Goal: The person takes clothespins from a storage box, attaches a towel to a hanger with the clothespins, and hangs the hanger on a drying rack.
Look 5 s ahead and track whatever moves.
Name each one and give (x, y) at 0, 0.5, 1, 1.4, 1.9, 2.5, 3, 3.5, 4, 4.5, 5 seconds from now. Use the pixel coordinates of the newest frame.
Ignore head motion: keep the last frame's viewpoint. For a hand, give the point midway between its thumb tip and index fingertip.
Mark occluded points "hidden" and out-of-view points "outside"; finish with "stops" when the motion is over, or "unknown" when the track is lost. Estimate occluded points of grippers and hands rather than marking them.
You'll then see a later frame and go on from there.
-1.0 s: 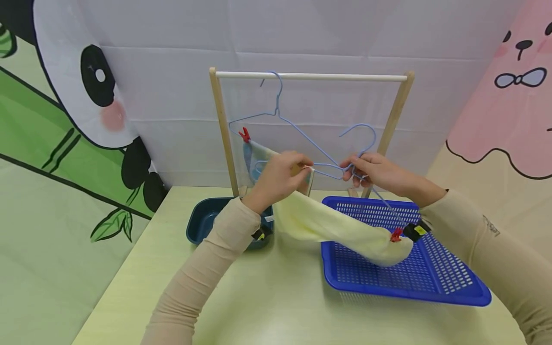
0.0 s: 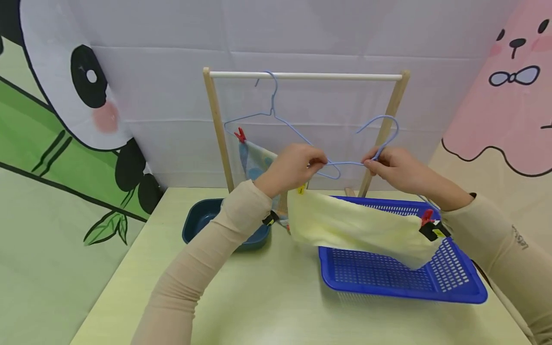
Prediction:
blue wire hanger: (367, 171) (382, 177) (393, 178) (401, 178) (406, 169) (394, 150) (378, 137) (359, 126) (342, 119) (336, 115) (330, 114)
pale yellow towel: (362, 226) (383, 237) (397, 241) (412, 231) (416, 226) (398, 210) (381, 201) (364, 187) (357, 183) (351, 181) (348, 180)
red clothespin: (427, 218) (447, 220) hidden hidden hidden hidden hidden (416, 180) (407, 174) (397, 171) (393, 168)
yellow clothespin: (302, 189) (318, 199) (334, 199) (345, 198) (349, 187) (336, 172) hidden hidden hidden hidden hidden
left hand: (317, 167) (330, 178) (344, 179) (353, 178) (355, 168) (351, 149) (338, 136) (320, 125) (307, 119) (305, 111) (298, 113)
right hand: (356, 167) (367, 174) (380, 172) (387, 171) (391, 162) (378, 145) (373, 133) (369, 135) (365, 131) (358, 127) (351, 125)

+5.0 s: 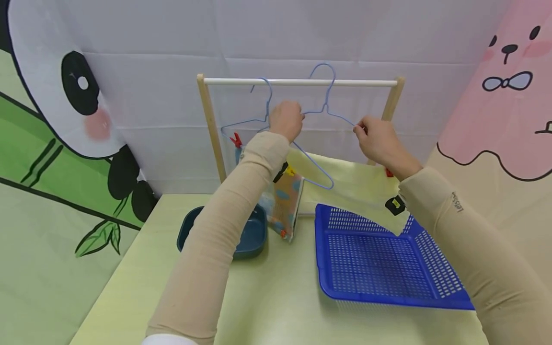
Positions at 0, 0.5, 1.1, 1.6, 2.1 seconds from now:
blue wire hanger: (325, 120) (320, 125) (321, 129) (319, 128) (317, 129)
pale yellow towel: (345, 186) (342, 188) (342, 190) (336, 190) (333, 190)
red clothespin: (389, 173) (385, 175) (383, 176) (369, 178) (363, 180)
right hand: (347, 130) (343, 135) (343, 139) (341, 145) (343, 150)

